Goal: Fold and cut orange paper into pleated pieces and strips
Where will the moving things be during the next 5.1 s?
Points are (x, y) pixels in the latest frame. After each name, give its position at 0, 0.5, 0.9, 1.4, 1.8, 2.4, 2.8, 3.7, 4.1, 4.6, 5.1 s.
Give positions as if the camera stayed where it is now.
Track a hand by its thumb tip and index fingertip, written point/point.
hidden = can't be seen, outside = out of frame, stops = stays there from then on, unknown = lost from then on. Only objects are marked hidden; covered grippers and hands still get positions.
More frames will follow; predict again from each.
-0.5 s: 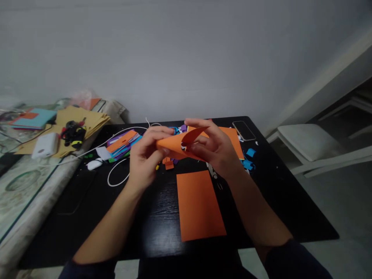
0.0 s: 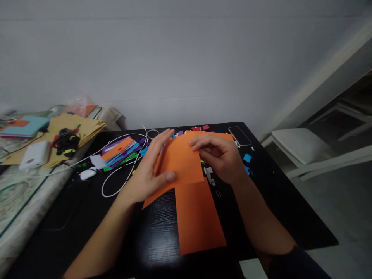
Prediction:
orange paper sheet: (177, 163) (185, 163) (164, 168) (169, 175) (166, 176) (168, 182) (165, 187) stops
left hand: (177, 172)/(174, 133) (195, 180)/(187, 145) (175, 154)/(174, 153) (187, 164)/(183, 156) (178, 157)/(175, 155) (178, 159)/(176, 157) (179, 164)/(174, 165) (182, 172)/(176, 173) (182, 171)/(177, 170) stops
right hand: (196, 149)/(194, 151) (194, 151)/(187, 149) (194, 146)/(191, 137) (185, 155)/(184, 146) (182, 158)/(181, 149) (182, 161)/(181, 153) (181, 171)/(180, 159) (180, 178)/(179, 167) (181, 177)/(181, 166) (182, 174)/(182, 167) (183, 176)/(185, 168)

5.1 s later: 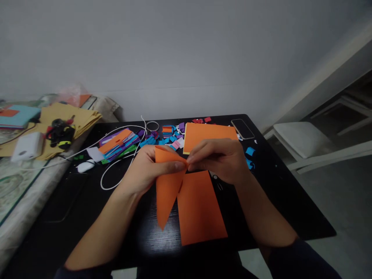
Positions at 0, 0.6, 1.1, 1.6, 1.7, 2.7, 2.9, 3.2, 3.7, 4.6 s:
orange paper sheet: (169, 183) (169, 184) (169, 183) (168, 177) (168, 177) (173, 169) (172, 170) (172, 169) (178, 189) (180, 168)
left hand: (186, 164)/(181, 163) (186, 164)/(181, 163) (185, 161)/(180, 161) (183, 156)/(179, 158) (184, 156)/(180, 158) (166, 137)/(166, 141) (166, 137)/(165, 140) (167, 138)/(165, 141) (187, 154)/(185, 157) (173, 149)/(168, 137)
right hand: (187, 170)/(190, 162) (185, 169)/(188, 160) (186, 169)/(187, 156) (184, 160)/(185, 157) (183, 159)/(185, 157) (191, 144)/(193, 147) (191, 143)/(193, 146) (192, 141)/(194, 145) (184, 148)/(186, 148) (179, 168)/(179, 150)

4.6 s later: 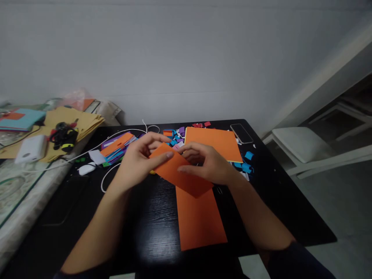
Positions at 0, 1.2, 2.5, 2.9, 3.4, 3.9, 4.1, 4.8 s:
orange paper sheet: (180, 170) (177, 179) (172, 166) (171, 160) (179, 180) (185, 181) (177, 191) (169, 203)
left hand: (173, 153)/(169, 141) (179, 156)/(179, 146) (167, 144)/(166, 146) (166, 142)/(164, 144) (181, 154)/(180, 151) (165, 152)/(162, 157) (154, 170)/(149, 176) (146, 209)/(148, 201)
right hand: (180, 171)/(179, 154) (187, 151)/(184, 145) (185, 147)/(187, 146) (185, 144)/(185, 145) (178, 155)/(179, 159) (182, 165)/(183, 171) (187, 181)/(188, 185) (177, 205)/(173, 199)

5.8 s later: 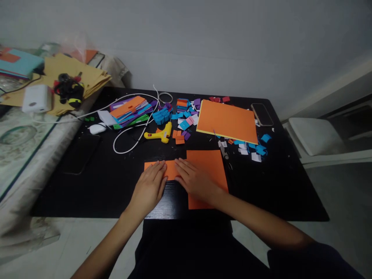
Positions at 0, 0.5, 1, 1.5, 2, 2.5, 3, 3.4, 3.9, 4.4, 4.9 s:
orange paper sheet: (174, 170) (174, 171) (168, 198) (174, 185) (173, 167) stops
left hand: (167, 178)/(169, 166) (174, 184)/(170, 166) (167, 217)/(171, 201) (155, 186)/(160, 178) (160, 162)/(161, 161) (163, 175)/(170, 168) (170, 174)/(170, 168) (171, 174)/(169, 167) (171, 174)/(170, 167) (167, 176)/(167, 169) (137, 182)/(140, 179)
right hand: (175, 178)/(172, 165) (178, 183)/(176, 167) (183, 220)/(176, 205) (191, 176)/(183, 170) (184, 157)/(178, 157) (182, 168)/(174, 170) (202, 175)/(192, 172) (182, 183)/(175, 175) (197, 174)/(192, 168) (181, 177)/(176, 170) (180, 178)/(175, 170)

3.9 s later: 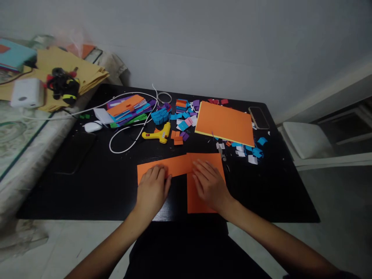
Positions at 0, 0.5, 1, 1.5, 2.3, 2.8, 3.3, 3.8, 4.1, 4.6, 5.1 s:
orange paper sheet: (170, 167) (169, 167) (169, 168) (169, 168) (169, 168) (168, 168) (173, 167) (163, 168) (178, 168) (206, 105) (188, 103)
left hand: (169, 175)/(167, 168) (164, 177)/(164, 170) (134, 182)/(137, 179) (157, 197)/(162, 183) (152, 185)/(157, 177) (152, 183)/(157, 179) (168, 171)/(167, 162) (174, 171)/(177, 157) (190, 160)/(184, 160) (177, 105)/(179, 98) (173, 100)/(166, 90)
right hand: (195, 175)/(190, 169) (179, 178)/(173, 171) (178, 179)/(173, 171) (178, 180)/(173, 171) (161, 178)/(163, 180) (184, 172)/(185, 175) (204, 165)/(205, 169) (204, 136)/(206, 135) (205, 142)/(202, 129) (233, 110)/(229, 112) (350, 78)/(260, 88)

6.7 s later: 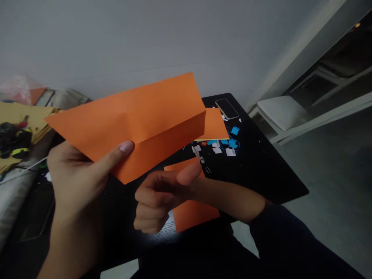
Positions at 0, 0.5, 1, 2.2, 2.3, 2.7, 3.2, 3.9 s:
right hand: (204, 160)/(171, 200) (210, 184)/(177, 203) (197, 196)/(171, 212) (206, 180)/(174, 210) (203, 179)/(170, 208) (177, 182)/(163, 196) (199, 180)/(172, 201) (210, 189)/(179, 205)

